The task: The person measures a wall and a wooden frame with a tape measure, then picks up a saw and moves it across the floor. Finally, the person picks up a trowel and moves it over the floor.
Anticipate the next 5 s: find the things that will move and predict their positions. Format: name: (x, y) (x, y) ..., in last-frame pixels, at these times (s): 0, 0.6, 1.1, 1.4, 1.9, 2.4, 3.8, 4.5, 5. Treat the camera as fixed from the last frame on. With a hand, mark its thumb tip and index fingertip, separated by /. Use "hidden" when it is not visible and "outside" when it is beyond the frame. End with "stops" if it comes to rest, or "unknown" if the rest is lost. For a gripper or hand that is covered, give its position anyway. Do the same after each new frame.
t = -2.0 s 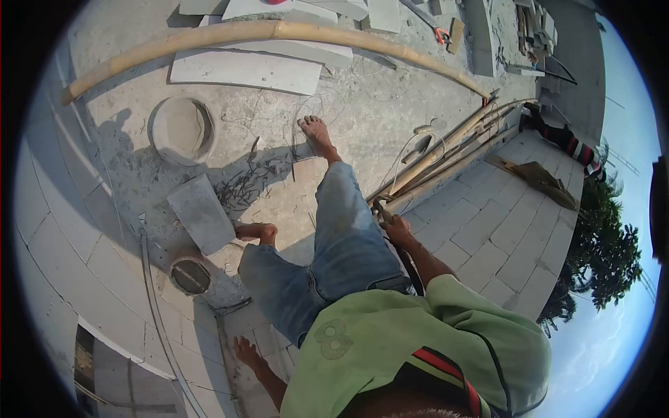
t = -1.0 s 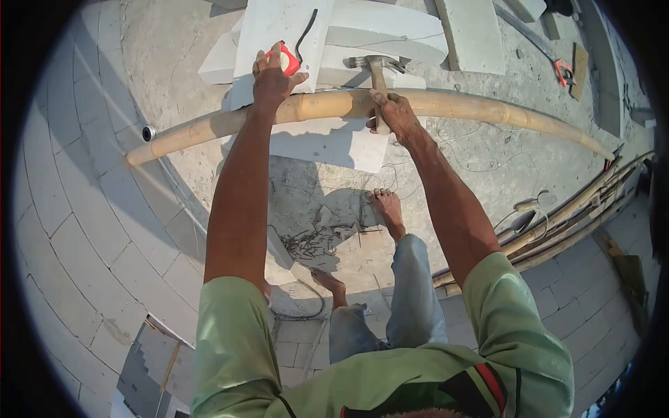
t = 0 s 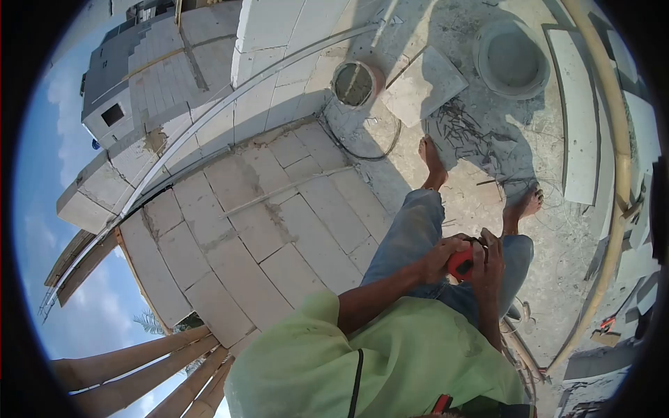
red tape measure: (462, 263) (364, 212) (327, 185) (312, 170) (293, 108) (279, 147) hidden outside outside
left hand: (463, 240)/(474, 242) (347, 188)/(355, 189) (299, 165)/(306, 165) (280, 148)/(296, 141) (259, 115)/(280, 111) (238, 143)/(253, 139) (202, 97)/(205, 94) (210, 98)/(215, 95) (219, 96)/(223, 93)
right hand: (478, 244)/(485, 230) (351, 189)/(359, 180) (295, 175)/(310, 156) (263, 161)/(289, 141) (230, 103)/(253, 83) (220, 149)/(250, 123) unknown

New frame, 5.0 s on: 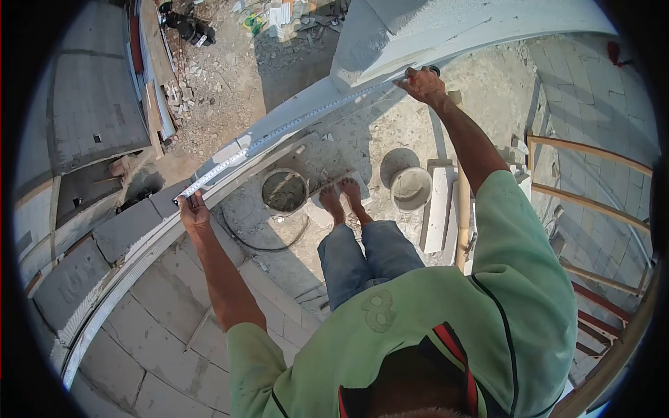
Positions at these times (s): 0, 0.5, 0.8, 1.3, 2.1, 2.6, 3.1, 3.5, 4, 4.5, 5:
red tape measure: (417, 80) (414, 81) (412, 82) (407, 83) (409, 84) (399, 85) (400, 86) (406, 84) (407, 86) (423, 105) (463, 265)
left hand: (178, 195)/(180, 190) (180, 194)/(183, 190) (184, 191)/(187, 187) (185, 190)/(188, 187) (187, 188)/(189, 184) (188, 190)/(192, 186) (210, 175)/(201, 184) (214, 180)/(206, 188) (210, 178)/(205, 190) (193, 180)/(198, 177) (209, 190)/(222, 188)
right hand: (398, 81)/(408, 74) (395, 78)/(407, 70) (393, 77)/(405, 69) (389, 78)/(401, 74) (391, 80)/(404, 73) (389, 80)/(400, 71) (388, 84)/(400, 75) (387, 83)/(399, 75) (387, 83)/(399, 77) (407, 102)/(417, 95) (445, 268)/(448, 261)

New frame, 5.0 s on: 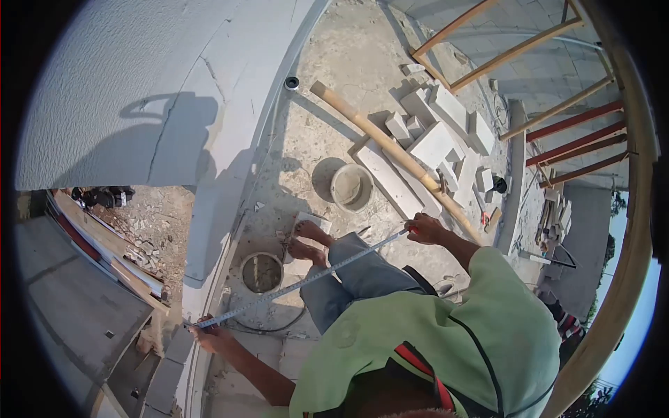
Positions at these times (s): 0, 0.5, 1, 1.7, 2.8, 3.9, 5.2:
red tape measure: (416, 227) (492, 269) (438, 244) (450, 164) (434, 75) (438, 43) (433, 27)
left hand: (190, 326)/(198, 318) (262, 233)/(261, 226) (370, 80)/(364, 83) (301, 52)/(293, 56) (360, 8)/(354, 13) (451, 35)/(443, 34) (467, 69)/(473, 73)
right hand: (413, 236)/(410, 228) (472, 269)/(473, 265) (434, 238)/(431, 238) (450, 151)/(446, 156) (435, 72)/(433, 79) (442, 48)/(438, 46) (426, 25)/(422, 25)

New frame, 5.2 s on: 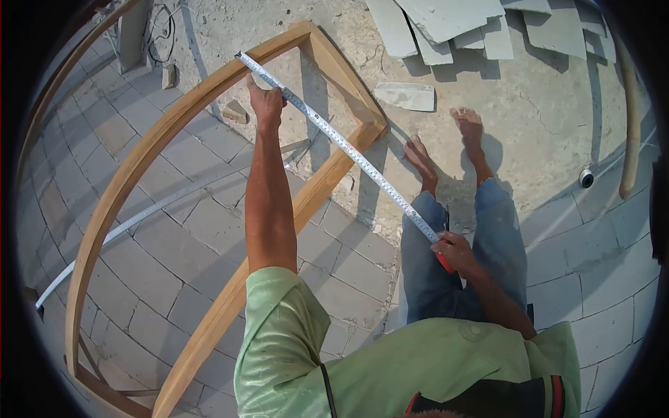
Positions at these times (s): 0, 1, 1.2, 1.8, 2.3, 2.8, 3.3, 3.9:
red tape measure: (446, 256) (411, 238) (408, 232) (397, 227) (396, 226) stops
left hand: (277, 87)/(251, 76) (288, 90)/(281, 73) (288, 91)/(283, 73) (288, 95)/(286, 78) (289, 95)/(287, 78) (288, 96)/(288, 80) (307, 110)/(289, 89) (348, 160)/(337, 136)
right hand: (435, 245)/(434, 240) (404, 233)/(404, 227) (401, 227)/(401, 220) (389, 221)/(388, 217) stops

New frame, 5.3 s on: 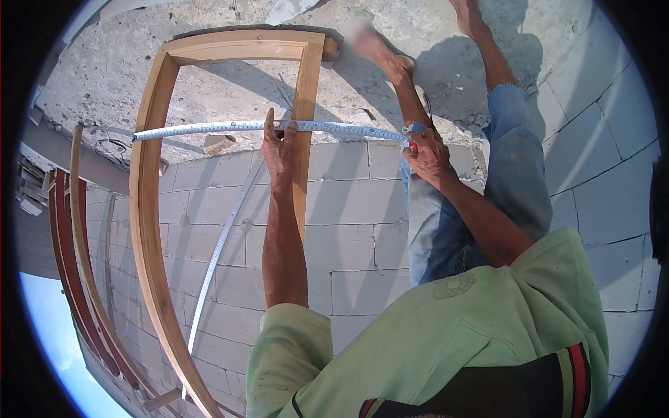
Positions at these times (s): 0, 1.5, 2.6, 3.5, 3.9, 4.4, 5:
red tape measure: (414, 147) (413, 146) (418, 143) (446, 166) (443, 202) (593, 198) (650, 247)
left hand: (293, 121)/(274, 108) (295, 121)/(275, 108) (292, 121)/(273, 109) (270, 124)/(243, 110) (245, 156)/(214, 142) (372, 231)/(352, 210) (429, 253)/(411, 234)
right hand: (410, 149)/(411, 134) (410, 147)/(412, 134) (413, 145)/(415, 127) (439, 157)/(438, 146) (440, 169)/(445, 148) (578, 185)/(577, 162) (647, 248)/(649, 229)

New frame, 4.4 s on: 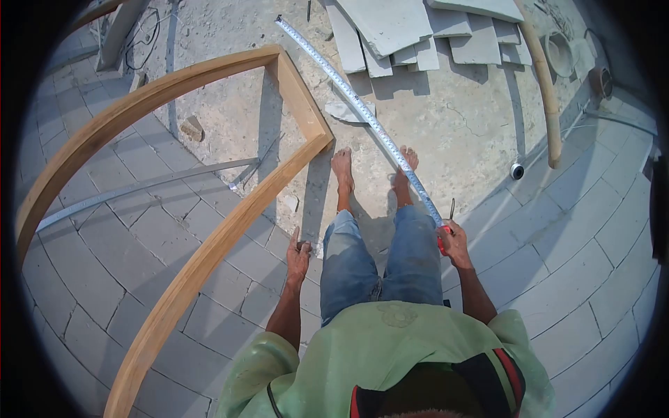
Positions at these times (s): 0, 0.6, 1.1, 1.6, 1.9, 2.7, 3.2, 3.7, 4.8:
red tape measure: (445, 237) (486, 260) (484, 259) (449, 220) (407, 202) (366, 205) (358, 196) (356, 192) (383, 202)
left hand: (308, 241)/(297, 225) (332, 279)/(320, 266) (337, 279)/(324, 267) (351, 258)/(339, 246) (353, 249)/(340, 235) (339, 255)/(330, 239) stops
right hand: (438, 228)/(438, 223) (483, 256)/(483, 254) (483, 250)/(483, 248) (443, 207)/(443, 207) (401, 191)/(401, 190) (360, 194)/(361, 192) (355, 188)/(356, 185) (352, 187)/(354, 182) (380, 193)/(382, 187)

